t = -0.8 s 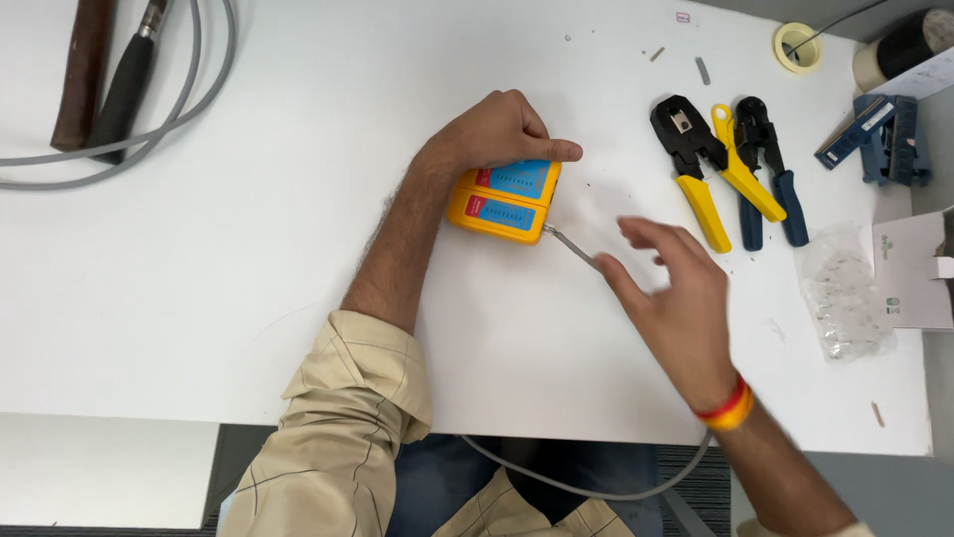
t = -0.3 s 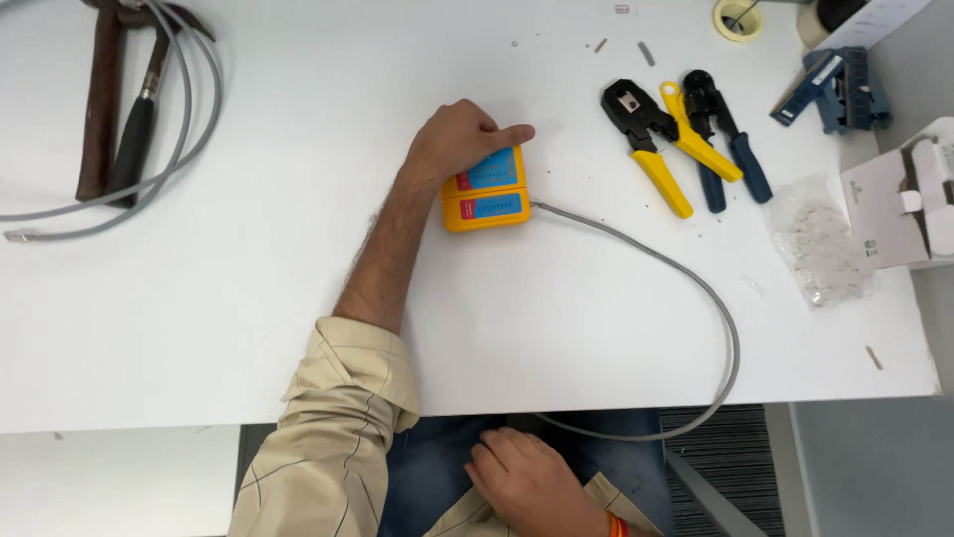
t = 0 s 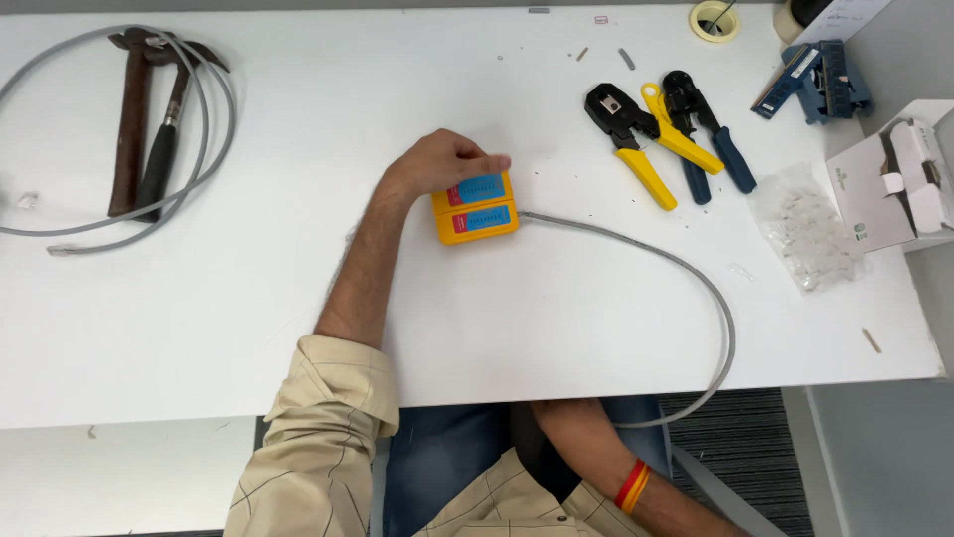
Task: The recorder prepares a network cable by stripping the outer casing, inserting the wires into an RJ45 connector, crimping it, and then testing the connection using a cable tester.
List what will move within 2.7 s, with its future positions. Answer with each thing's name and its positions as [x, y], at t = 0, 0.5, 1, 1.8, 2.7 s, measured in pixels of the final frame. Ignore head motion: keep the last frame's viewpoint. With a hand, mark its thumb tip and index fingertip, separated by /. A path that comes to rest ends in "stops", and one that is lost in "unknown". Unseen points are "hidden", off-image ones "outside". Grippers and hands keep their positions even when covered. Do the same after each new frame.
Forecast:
yellow and blue cable tester: [475, 204] [478, 236] [475, 298] [464, 149] [472, 154]
short grey network cable: [729, 318] [741, 257] [729, 251] [611, 39] outside
left hand: [502, 169]/[478, 172] [459, 200]/[478, 216] [450, 259]/[463, 248] [452, 122]/[450, 109] [452, 114]/[461, 116]
right hand: [547, 408]/[542, 384] [554, 413]/[553, 378] [552, 356]/[551, 343] [521, 176]/[531, 173] [497, 161]/[508, 176]

